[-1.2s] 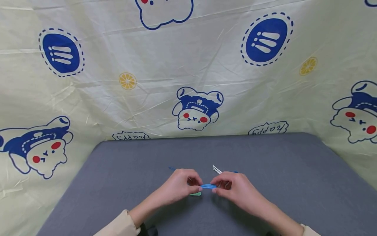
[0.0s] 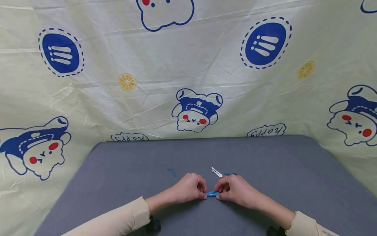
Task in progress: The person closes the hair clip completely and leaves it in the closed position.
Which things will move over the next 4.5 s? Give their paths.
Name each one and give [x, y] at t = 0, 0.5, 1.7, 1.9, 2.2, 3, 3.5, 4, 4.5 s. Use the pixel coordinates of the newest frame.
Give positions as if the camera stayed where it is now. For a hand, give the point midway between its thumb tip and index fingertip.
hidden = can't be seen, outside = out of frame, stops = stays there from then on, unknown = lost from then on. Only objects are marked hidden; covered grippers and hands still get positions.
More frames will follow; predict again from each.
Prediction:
left hand: [213, 195] [212, 192] [213, 171] [212, 171] [212, 171] [211, 171] [209, 168] [207, 167] [205, 170]
right hand: [221, 193] [224, 185] [224, 173] [223, 174] [223, 174] [224, 171] [224, 167] stops

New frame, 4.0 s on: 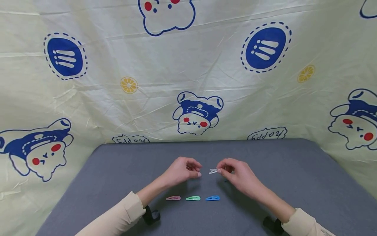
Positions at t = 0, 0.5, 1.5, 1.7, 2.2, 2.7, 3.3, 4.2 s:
white snap hair clip: [214, 171] [213, 172] [210, 186] [211, 189] [207, 194] [204, 198] stops
left hand: [208, 170] [205, 172] [205, 189] [206, 192] [207, 194] [209, 199] [209, 197] [207, 197]
right hand: [223, 170] [223, 171] [221, 184] [222, 187] [219, 193] [215, 196] [216, 194] [214, 193]

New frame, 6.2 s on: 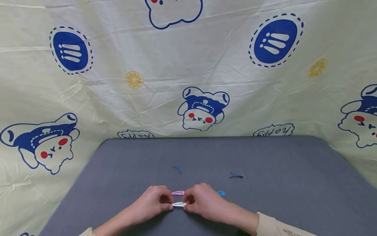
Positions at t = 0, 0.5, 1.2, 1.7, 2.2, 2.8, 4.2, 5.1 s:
blue snap hair clip: [177, 170] [177, 170] [177, 170] [177, 170] [177, 170] [177, 169] [179, 169] [186, 164]
left hand: [180, 205] [180, 204] [176, 196] [169, 173] [172, 168] [173, 166] [173, 166] [176, 165]
right hand: [191, 206] [190, 206] [192, 196] [193, 178] [190, 172] [187, 171] [189, 168] [196, 164]

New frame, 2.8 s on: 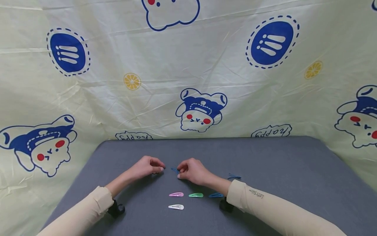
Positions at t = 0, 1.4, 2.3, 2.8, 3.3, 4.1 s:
blue snap hair clip: [176, 170] [177, 171] [184, 165] [189, 167] [197, 167] [204, 177]
left hand: [172, 167] [171, 168] [174, 166] [178, 164] [186, 166] [195, 180]
right hand: [185, 172] [188, 169] [194, 165] [199, 166] [207, 166] [215, 176]

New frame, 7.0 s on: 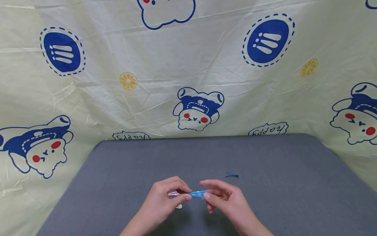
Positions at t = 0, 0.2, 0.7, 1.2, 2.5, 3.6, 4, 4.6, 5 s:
blue snap hair clip: [197, 194] [197, 194] [197, 196] [195, 196] [195, 201] [195, 205] stops
left hand: [200, 195] [199, 194] [198, 196] [196, 197] [196, 201] [196, 204] [197, 203] [206, 188] [210, 181]
right hand: [208, 187] [208, 188] [206, 195] [204, 197] [205, 202] [204, 205] [206, 204] [213, 194] [227, 187]

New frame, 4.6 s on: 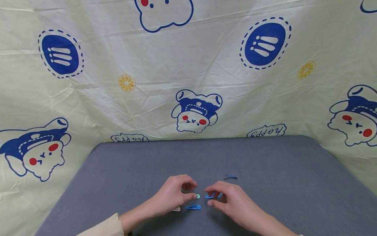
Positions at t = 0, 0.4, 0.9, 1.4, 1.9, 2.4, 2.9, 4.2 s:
blue snap hair clip: [231, 177] [231, 177] [231, 177] [231, 177] [231, 177] [230, 177] [229, 174] [216, 175]
left hand: [204, 190] [209, 183] [217, 175] [218, 175] [221, 174] [222, 175] [219, 175] [211, 175]
right hand: [211, 196] [225, 189] [241, 181] [241, 176] [238, 176] [238, 175] [237, 172] [225, 174]

